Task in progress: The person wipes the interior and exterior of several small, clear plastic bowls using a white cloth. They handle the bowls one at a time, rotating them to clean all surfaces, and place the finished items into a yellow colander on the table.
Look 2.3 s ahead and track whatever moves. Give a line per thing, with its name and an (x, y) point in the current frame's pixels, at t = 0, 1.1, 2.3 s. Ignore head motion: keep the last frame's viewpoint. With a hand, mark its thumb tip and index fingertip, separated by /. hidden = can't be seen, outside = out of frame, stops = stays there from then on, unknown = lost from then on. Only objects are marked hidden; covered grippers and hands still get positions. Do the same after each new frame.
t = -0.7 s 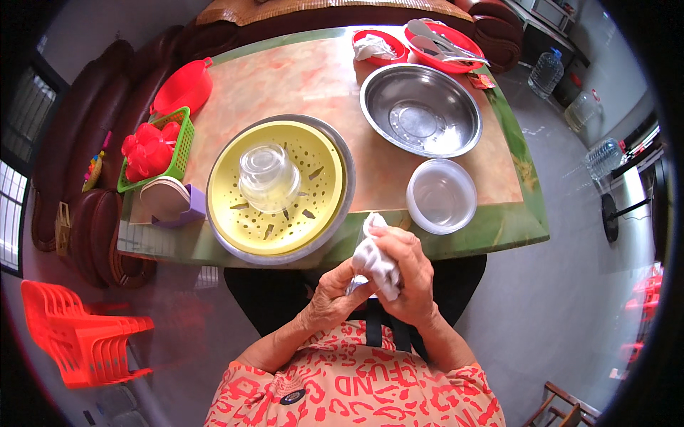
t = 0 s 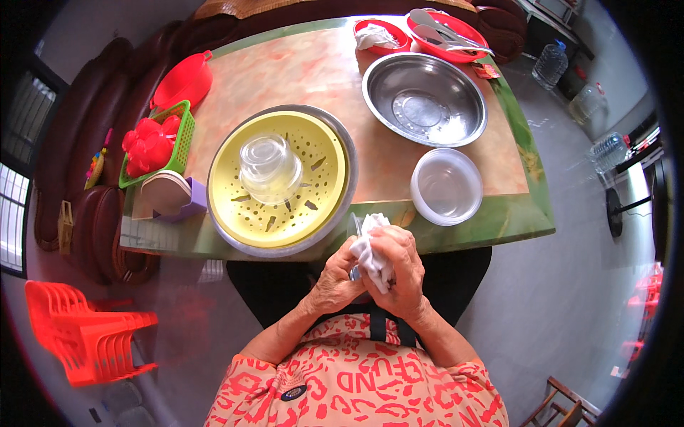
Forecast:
white cloth: (373, 252) (388, 231) (387, 257)
small clear plastic bowl: (360, 256) (372, 267) (364, 246)
left hand: (379, 277)/(379, 249) (362, 294)/(368, 288) (346, 253)/(355, 257)
right hand: (364, 264)/(375, 240) (379, 238)/(384, 219) (376, 276)/(388, 254)

